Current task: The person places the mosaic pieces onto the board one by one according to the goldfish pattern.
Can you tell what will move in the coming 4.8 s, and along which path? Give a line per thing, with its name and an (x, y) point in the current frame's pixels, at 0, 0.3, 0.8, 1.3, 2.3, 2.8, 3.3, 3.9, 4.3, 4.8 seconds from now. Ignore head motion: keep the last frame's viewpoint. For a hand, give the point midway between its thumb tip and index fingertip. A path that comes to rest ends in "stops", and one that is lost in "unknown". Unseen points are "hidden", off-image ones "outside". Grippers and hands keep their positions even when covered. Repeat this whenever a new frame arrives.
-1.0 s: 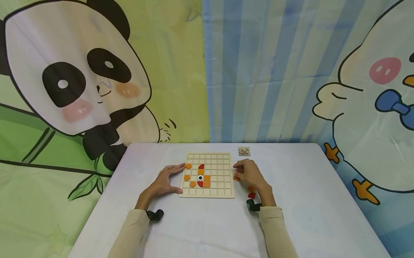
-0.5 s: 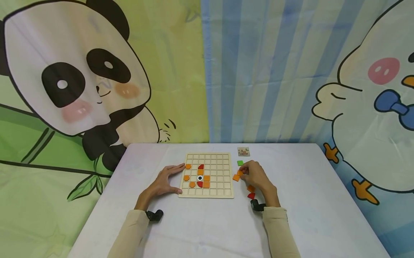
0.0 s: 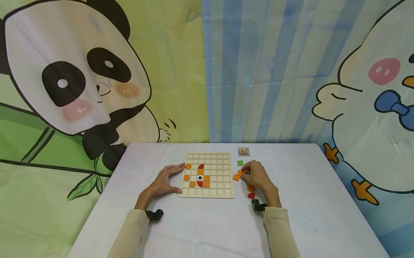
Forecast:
orange square tile: (241, 173) (241, 171) (236, 170) (228, 172) (212, 172) (210, 172) (208, 172) stops
right hand: (240, 176) (240, 173) (235, 172) (228, 174) (211, 173) (210, 173) (208, 172) (206, 172) (209, 171) (224, 172)

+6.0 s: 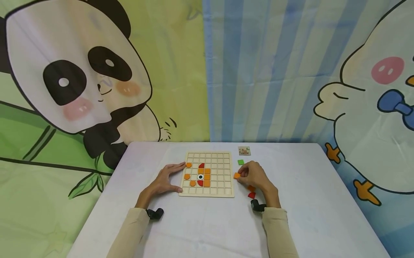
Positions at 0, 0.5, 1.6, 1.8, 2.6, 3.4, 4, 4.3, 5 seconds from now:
orange square tile: (237, 176) (236, 174) (229, 178) (227, 179) (219, 182) (216, 183) stops
right hand: (237, 178) (236, 176) (229, 181) (226, 181) (218, 183) (215, 185) (214, 185) (214, 185) (217, 182)

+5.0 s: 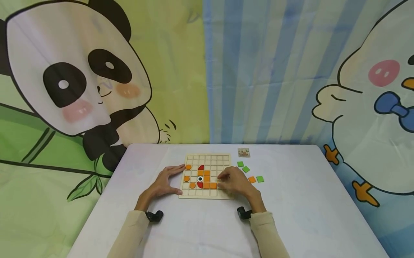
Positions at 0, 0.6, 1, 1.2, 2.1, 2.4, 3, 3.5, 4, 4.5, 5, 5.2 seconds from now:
orange square tile: (252, 180) (252, 180) (252, 179) (252, 179) (251, 178) (249, 175) (242, 178) (236, 180) (229, 180) (223, 177) (218, 178) (216, 179)
right hand: (217, 183) (245, 179) (250, 181) (252, 181) (251, 179) (248, 178) (242, 180) (236, 182) (228, 182) (222, 179) (216, 179) (214, 179)

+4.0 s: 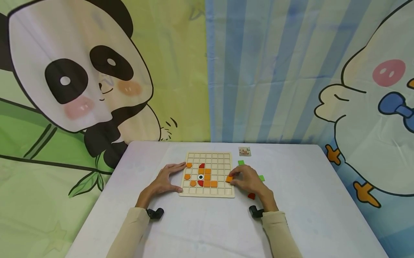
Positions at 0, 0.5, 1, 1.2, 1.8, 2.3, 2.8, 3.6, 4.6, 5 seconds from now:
orange square tile: (230, 179) (224, 176) (218, 177) (216, 177) stops
orange square tile: (252, 189) (252, 189) (252, 189) (252, 189) (252, 189) (252, 189) (252, 189) (250, 188) (239, 181) (231, 178)
right hand: (229, 181) (223, 177) (216, 178) (215, 178) (215, 178) (214, 178) (229, 177) (252, 188) (238, 184) (230, 180)

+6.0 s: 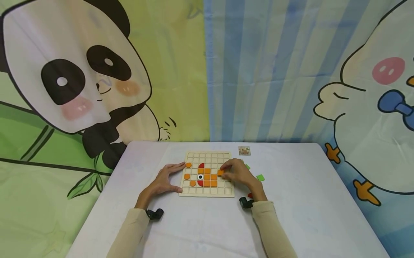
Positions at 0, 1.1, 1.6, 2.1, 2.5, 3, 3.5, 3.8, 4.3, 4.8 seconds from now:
red quarter-circle tile: (250, 196) (250, 196) (250, 196) (250, 196) (250, 196) (250, 196) (249, 187) stops
right hand: (219, 173) (215, 171) (215, 171) (216, 170) (229, 175) (248, 194) (245, 191) (247, 193) (246, 193) (244, 192)

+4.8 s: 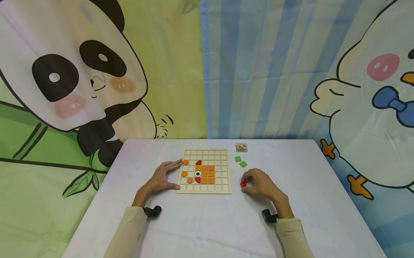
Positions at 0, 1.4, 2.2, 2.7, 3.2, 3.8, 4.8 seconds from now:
red quarter-circle tile: (243, 184) (219, 181) stops
green square tile: (243, 164) (243, 164) (243, 164) (243, 164) (244, 164) (243, 165) (225, 162)
right hand: (241, 188) (217, 183) (217, 181) (219, 178) (236, 165) (245, 167) (225, 162)

